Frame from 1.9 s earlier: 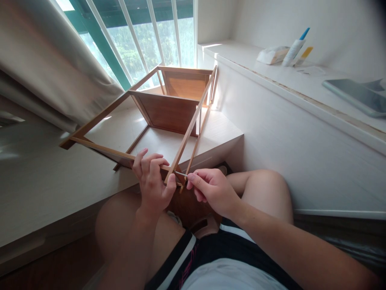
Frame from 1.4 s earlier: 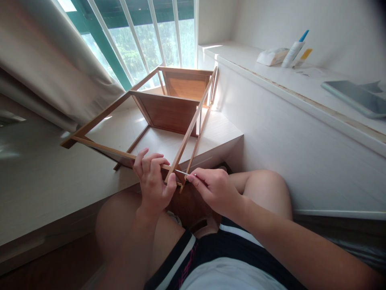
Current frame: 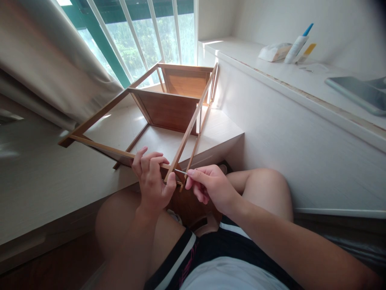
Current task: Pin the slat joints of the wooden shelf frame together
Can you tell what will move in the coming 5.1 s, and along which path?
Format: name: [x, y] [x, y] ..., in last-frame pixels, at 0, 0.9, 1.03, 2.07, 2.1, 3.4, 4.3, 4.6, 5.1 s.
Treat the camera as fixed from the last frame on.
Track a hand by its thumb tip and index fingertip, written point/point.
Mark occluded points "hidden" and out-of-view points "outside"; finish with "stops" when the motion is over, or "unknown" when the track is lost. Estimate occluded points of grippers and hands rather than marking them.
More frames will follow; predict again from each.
right hand: [188, 170]/[187, 189] [189, 172]/[189, 189] [189, 173]/[189, 190] [189, 182]/[195, 187] [189, 182]/[195, 186] [189, 168]/[188, 188] [188, 176]/[194, 190] [188, 181]/[196, 191] [189, 178]/[192, 182]

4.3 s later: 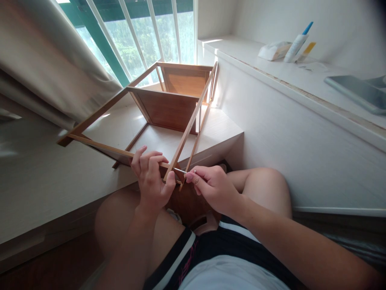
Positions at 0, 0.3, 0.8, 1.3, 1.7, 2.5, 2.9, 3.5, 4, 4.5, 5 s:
right hand: [188, 175]/[193, 189] [187, 179]/[196, 189] [188, 177]/[192, 181] [187, 169]/[186, 188] [189, 168]/[187, 187] [188, 170]/[188, 189] [187, 177]/[192, 189] [187, 177]/[198, 189] [188, 177]/[195, 184] [186, 175]/[190, 189] [186, 170]/[187, 189]

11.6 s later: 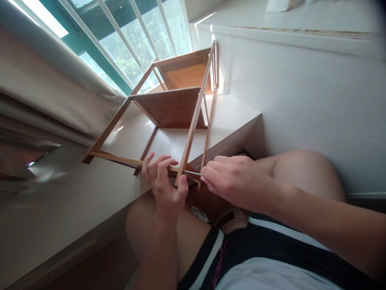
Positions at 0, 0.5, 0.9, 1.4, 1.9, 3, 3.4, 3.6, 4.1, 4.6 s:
wooden shelf frame: [169, 114] [170, 114] [169, 114] [170, 115] [170, 115] [170, 115] [163, 113] [160, 110] [159, 113] [156, 115]
small metal screwdriver: [194, 173] [195, 173] [194, 173] [194, 174] [194, 174] [193, 173] [193, 175] [191, 174] [190, 175] [232, 177]
left hand: [184, 174]/[178, 167] [184, 174]/[178, 166] [183, 174]/[178, 167] [183, 174]/[177, 166] [183, 174]/[177, 167] [183, 174]/[177, 167] [181, 175]/[176, 164] [178, 174]/[175, 164] [177, 175]/[175, 165] [152, 178]/[156, 170]
right hand: [205, 178]/[212, 182] [201, 179]/[209, 181] [201, 177]/[206, 185] [200, 181]/[206, 183] [199, 179]/[207, 180] [199, 178]/[207, 184] [199, 179]/[207, 182] [197, 179]/[206, 182] [197, 179]/[206, 185] [235, 179]/[243, 188]

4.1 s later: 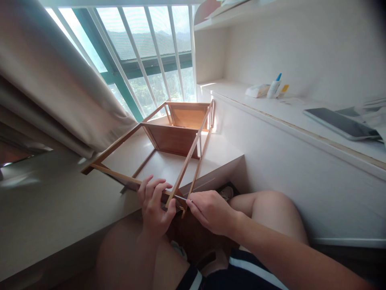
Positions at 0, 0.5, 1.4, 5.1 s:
wooden shelf frame: [168, 146] [164, 146] [152, 152] [145, 146]
small metal screwdriver: [183, 199] [216, 208] [225, 211] [270, 99]
left hand: [171, 198]/[171, 189] [150, 198]/[154, 190] [82, 203]/[86, 193] [205, 219]/[205, 215]
right hand: [188, 203]/[194, 210] [219, 209]/[226, 219] [228, 211]/[231, 222] [276, 101]/[273, 102]

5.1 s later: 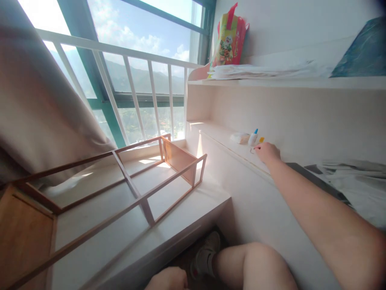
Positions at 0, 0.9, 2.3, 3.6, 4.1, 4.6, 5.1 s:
wooden shelf frame: [124, 197] [124, 197] [106, 203] stops
small screw: hidden hidden [195, 179] [139, 207] [141, 201] stops
left hand: outside [170, 225]/[166, 230] [141, 206]/[148, 199] [140, 213]/[147, 201] stops
right hand: [257, 150]/[255, 149] [259, 148]/[256, 144] [198, 178]/[199, 176] [141, 207]/[143, 210] [140, 204]/[144, 214] [143, 204]/[145, 212] [143, 206]/[142, 209]

